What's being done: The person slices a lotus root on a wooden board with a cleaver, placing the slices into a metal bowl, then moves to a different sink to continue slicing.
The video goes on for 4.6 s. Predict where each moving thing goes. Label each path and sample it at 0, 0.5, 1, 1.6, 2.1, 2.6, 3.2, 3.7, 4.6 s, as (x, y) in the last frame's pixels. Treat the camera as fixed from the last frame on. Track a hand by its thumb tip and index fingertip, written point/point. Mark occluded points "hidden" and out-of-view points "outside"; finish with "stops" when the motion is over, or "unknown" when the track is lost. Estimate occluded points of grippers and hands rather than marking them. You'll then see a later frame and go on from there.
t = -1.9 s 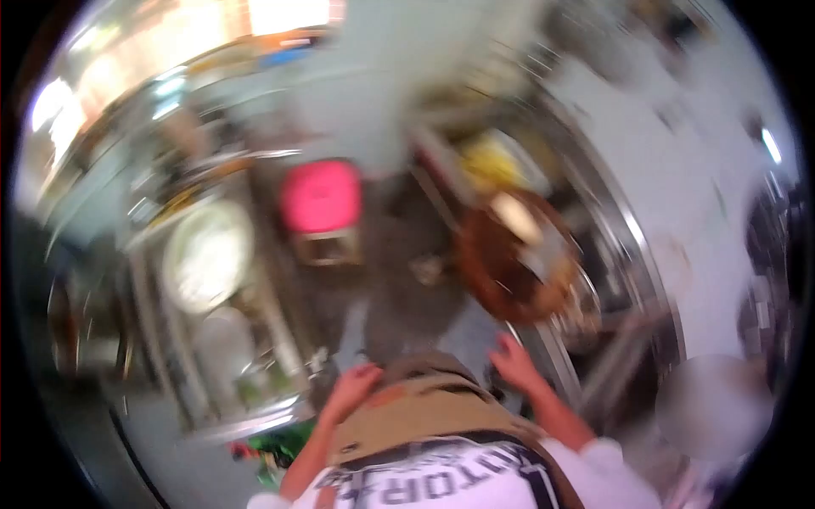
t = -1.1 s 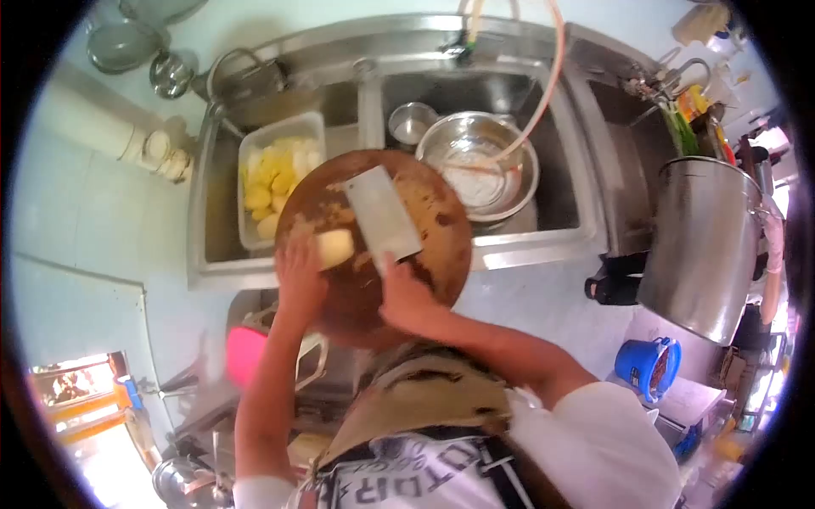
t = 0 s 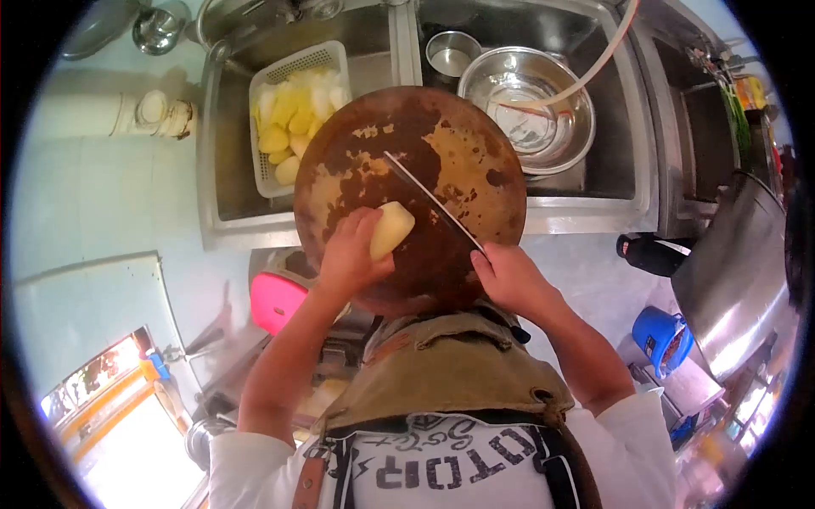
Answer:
steel cleaver: (442, 210) (428, 220) (424, 242) (413, 222) (415, 246) (410, 244) (407, 251) (406, 250) (399, 254)
peeled lotus root: (386, 233) (403, 238) (407, 236) (406, 237) (404, 237) (406, 239) (402, 241) stops
left hand: (386, 253)/(379, 210) (405, 255)/(408, 237) (410, 254)/(416, 232) (408, 253)/(412, 231) (407, 252)/(411, 232) (404, 255)/(407, 234) (404, 258)/(407, 237) (403, 253)/(406, 232) (400, 262)/(403, 240)
right hand: (475, 255)/(484, 260) (470, 257)/(482, 258) (484, 292)/(491, 288) (457, 260)/(468, 265) (479, 297)/(483, 295) (460, 286)/(469, 289) (464, 302)/(473, 301) (459, 298)/(466, 301) (452, 306)/(463, 304)

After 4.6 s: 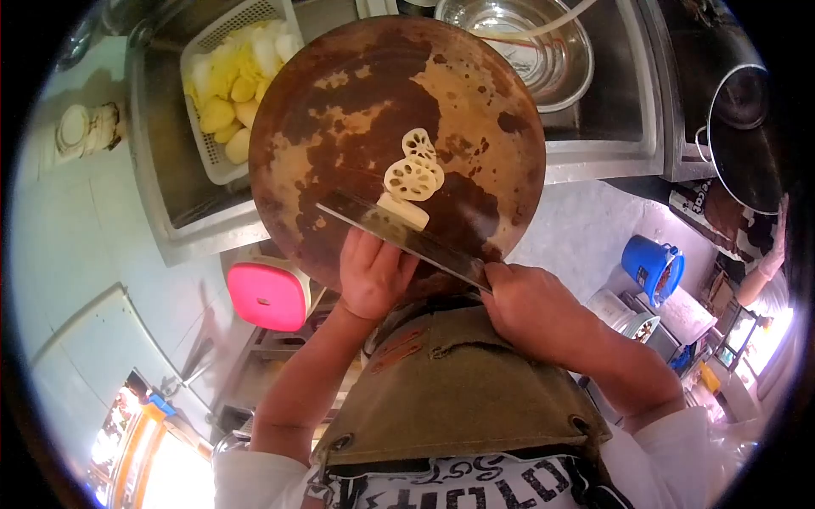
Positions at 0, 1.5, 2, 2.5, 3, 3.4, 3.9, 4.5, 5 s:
steel cleaver: (410, 242) (397, 239) (390, 241) (399, 252) (389, 211) (394, 261) (390, 258) (403, 173) (417, 198)
peeled lotus root: (399, 221) (392, 230) (393, 230) (392, 231) (388, 236) (390, 234) (387, 237) (376, 246) (404, 236)
pile of lotus root slices: (415, 168) (415, 168) (415, 168) (415, 168) (415, 168) (415, 168) (415, 168) (440, 160) (442, 157)
left hand: (406, 246)/(408, 218) (396, 251)/(399, 231) (396, 258)/(394, 239) (401, 253)/(403, 231) (394, 252)/(395, 244) (402, 262)/(394, 238) (395, 253)/(395, 233) (389, 272)/(377, 245) (411, 263)/(405, 233)
right hand: (487, 297)/(497, 290) (469, 288)/(480, 290) (467, 293)/(480, 291) (478, 308)/(487, 305) (447, 257)/(463, 266) (482, 310)/(486, 304) (464, 314)/(476, 308) (456, 235)/(470, 244) (465, 246)/(479, 249)

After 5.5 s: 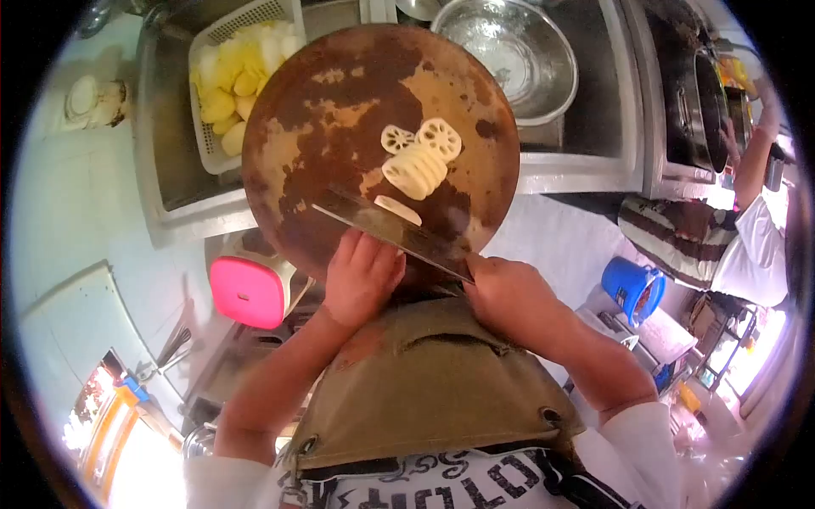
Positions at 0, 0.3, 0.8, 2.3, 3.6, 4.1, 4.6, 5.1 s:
steel cleaver: (400, 234) (401, 247) (403, 245) (453, 111) (481, 132) (437, 170) (441, 158) (459, 152)
peeled lotus root: (395, 218) (394, 219) (396, 217) (389, 227) (411, 198) (406, 197) (416, 183) (423, 169)
pile of lotus root slices: (420, 158) (420, 158) (420, 158) (468, 87) (496, 46) stops
left hand: (391, 263)/(394, 240) (396, 264)/(397, 238) (395, 259)/(397, 231) (406, 250)/(396, 225) (424, 220)/(394, 196) (418, 225)/(413, 202) (382, 202)/(364, 190) (444, 174)/(392, 153)
right hand: (467, 283)/(475, 272) (478, 297)/(484, 284) (484, 290)/(485, 283) (482, 157)/(500, 168) (533, 176)/(543, 181) (494, 200)/(506, 200) (493, 200)/(507, 207) (506, 196)/(513, 201)

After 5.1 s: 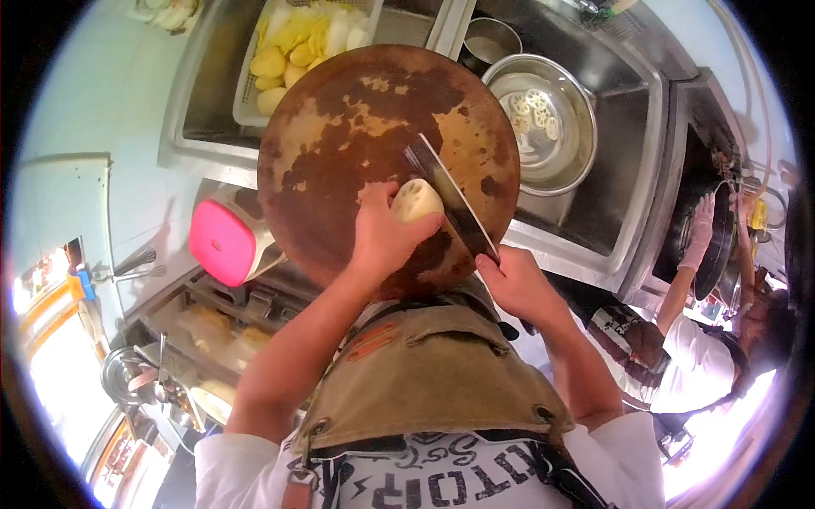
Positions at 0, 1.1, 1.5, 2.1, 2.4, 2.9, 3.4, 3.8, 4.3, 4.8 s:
steel cleaver: (455, 204) (443, 216) (440, 215) (431, 244) (435, 243) (428, 245) (423, 209) (412, 235) (422, 245) (422, 247)
peeled lotus root: (416, 206) (418, 228) stops
small bunch of lotus root slices: hidden hidden hidden hidden hidden hidden (437, 213) (455, 188) stops
left hand: (432, 218)/(395, 181) (430, 263)/(441, 244) (427, 262)/(433, 238) (424, 265)/(435, 238) (429, 262)/(442, 233) (426, 264)/(435, 235) (425, 260)/(430, 230) (417, 260)/(422, 233) (426, 262)/(429, 230) (426, 262)/(428, 232)
right hand: (480, 259)/(485, 265) (474, 265)/(485, 274) (473, 266)/(482, 273) (495, 309)/(498, 301) (494, 310)/(498, 304) (491, 307)/(489, 300) (466, 259)/(471, 264) (473, 300)/(477, 290) (481, 309)/(486, 303) (487, 310)/(489, 302)

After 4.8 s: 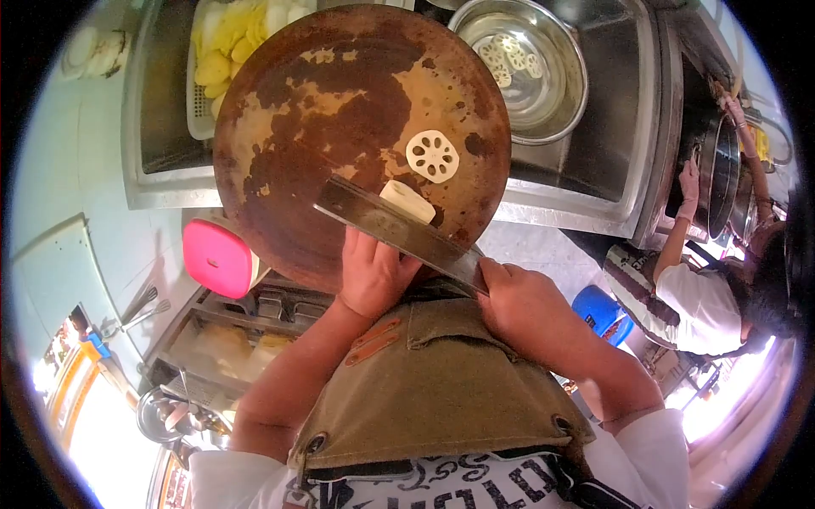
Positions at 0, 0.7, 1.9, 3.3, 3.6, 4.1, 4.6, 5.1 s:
steel cleaver: (405, 233) (397, 225) (543, 55) (545, 95) (456, 179) (448, 191) (434, 191) (425, 197)
peeled lotus root: (405, 206) (406, 204) (367, 196) (432, 231) (431, 233) (418, 224) (391, 223) (393, 222)
small bunch of lotus root slices: (432, 155) (432, 155) (552, 64) hidden hidden hidden hidden hidden
left hand: (415, 246)/(408, 214) (411, 241)/(403, 211) (257, 196)/(235, 201) (421, 256)/(431, 216) (415, 262)/(396, 232) (429, 236)/(407, 223) (378, 229)/(356, 220) (397, 246)/(397, 231)
right hand: (491, 291)/(492, 281) (474, 281)/(482, 272) (532, 97)/(531, 117) (560, 165)/(550, 168) (505, 234)/(512, 233) (497, 245)/(499, 242) (484, 243)/(492, 239) (470, 245)/(470, 235)

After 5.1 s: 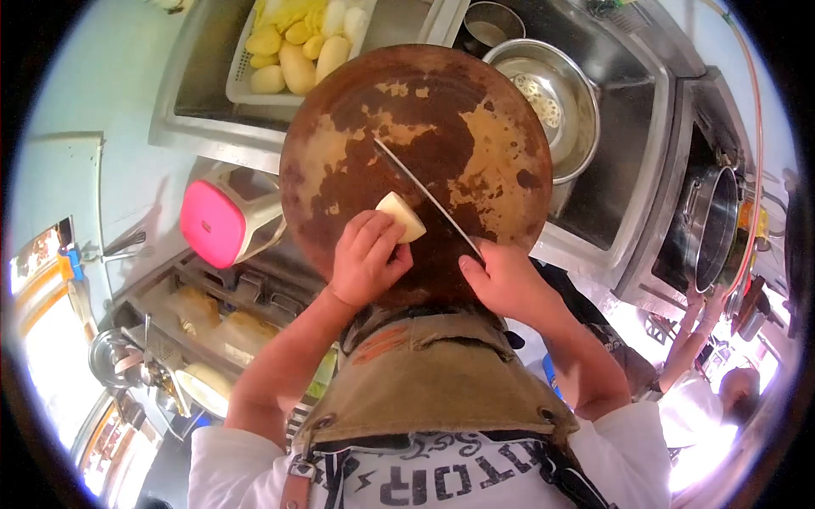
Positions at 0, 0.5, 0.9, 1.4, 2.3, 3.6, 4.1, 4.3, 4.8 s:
steel cleaver: (433, 204) (433, 212) (402, 240) (400, 235) (399, 233) (398, 236) (399, 234) (398, 233) (402, 191)
right hand: (465, 257)/(467, 250) (455, 270)/(460, 255) (445, 315)/(460, 298) (444, 308)/(458, 297) (455, 304)/(460, 294) (443, 313)/(459, 303) (450, 309)/(461, 301) (455, 307)/(459, 301) (435, 245)/(449, 257)

